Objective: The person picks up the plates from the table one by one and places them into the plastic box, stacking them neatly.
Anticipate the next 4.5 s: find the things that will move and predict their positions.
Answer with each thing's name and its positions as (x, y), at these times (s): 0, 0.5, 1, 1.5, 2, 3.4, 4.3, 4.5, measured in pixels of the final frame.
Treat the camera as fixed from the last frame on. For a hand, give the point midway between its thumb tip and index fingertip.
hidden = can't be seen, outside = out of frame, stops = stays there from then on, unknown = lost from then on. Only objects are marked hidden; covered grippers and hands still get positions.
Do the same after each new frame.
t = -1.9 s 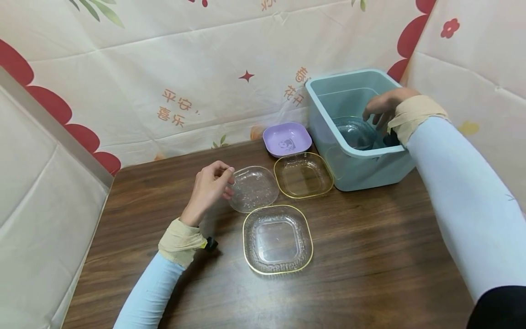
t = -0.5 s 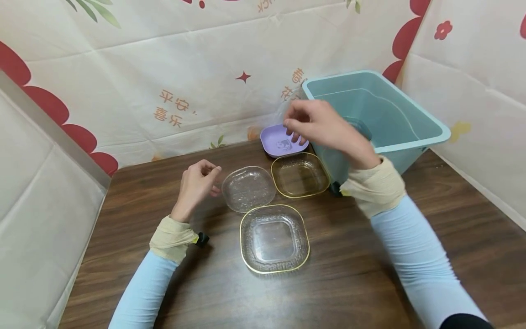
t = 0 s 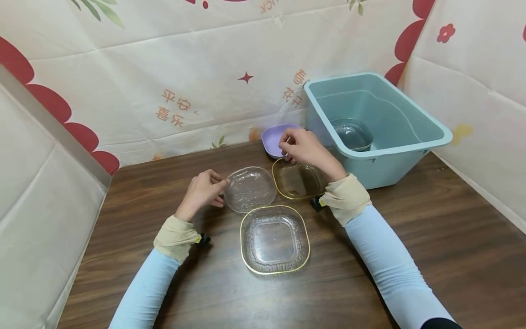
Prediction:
clear textured plate: (250, 189) (248, 190) (241, 188) (237, 183) (237, 176) (253, 171) (268, 146) (270, 145)
left hand: (235, 182) (234, 190) (227, 182) (225, 177) (222, 168) (237, 163) (246, 188) (249, 194)
right hand: (290, 146) (288, 148) (287, 150) (288, 150) (287, 150) (274, 158) (297, 135) (299, 133)

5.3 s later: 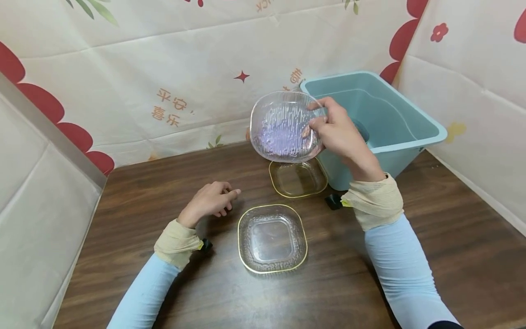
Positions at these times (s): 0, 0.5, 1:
clear textured plate: (288, 127) (337, 99) (341, 83)
right hand: (319, 114) (367, 91) (374, 71)

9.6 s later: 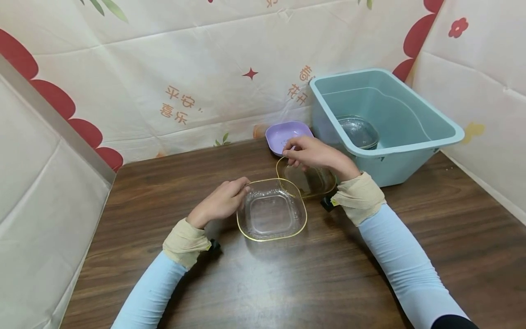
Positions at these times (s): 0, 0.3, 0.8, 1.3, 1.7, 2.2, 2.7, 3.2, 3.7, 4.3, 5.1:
clear gold-rimmed plate: (271, 210) (269, 200) (262, 185) (260, 180) (259, 181) (259, 179) (262, 172) (267, 153) (280, 138) (292, 124) hidden
left hand: (259, 190) (254, 182) (244, 171) (241, 168) (241, 167) (241, 167) (236, 160) (242, 179) (250, 188) (255, 197) unknown
right hand: (292, 155) (288, 159) (283, 165) (280, 169) (280, 169) (280, 167) (285, 161) (294, 145) (310, 130) (323, 118) unknown

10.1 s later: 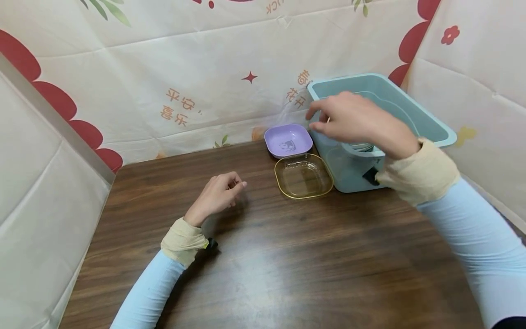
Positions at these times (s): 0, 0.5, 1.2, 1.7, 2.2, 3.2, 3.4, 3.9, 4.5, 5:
purple plate: (288, 141) (288, 141) (288, 141) (288, 141) (288, 141) (288, 141) (289, 140) (286, 141) (270, 142) (256, 137)
left hand: (253, 187) (252, 184) (248, 179) (247, 177) (252, 177) (276, 145) (281, 144) (276, 143) (262, 145) (245, 141)
right hand: (317, 124) (294, 155) (292, 161) (293, 160) (300, 157) (299, 159) (299, 160) (299, 161) (297, 162) (296, 156)

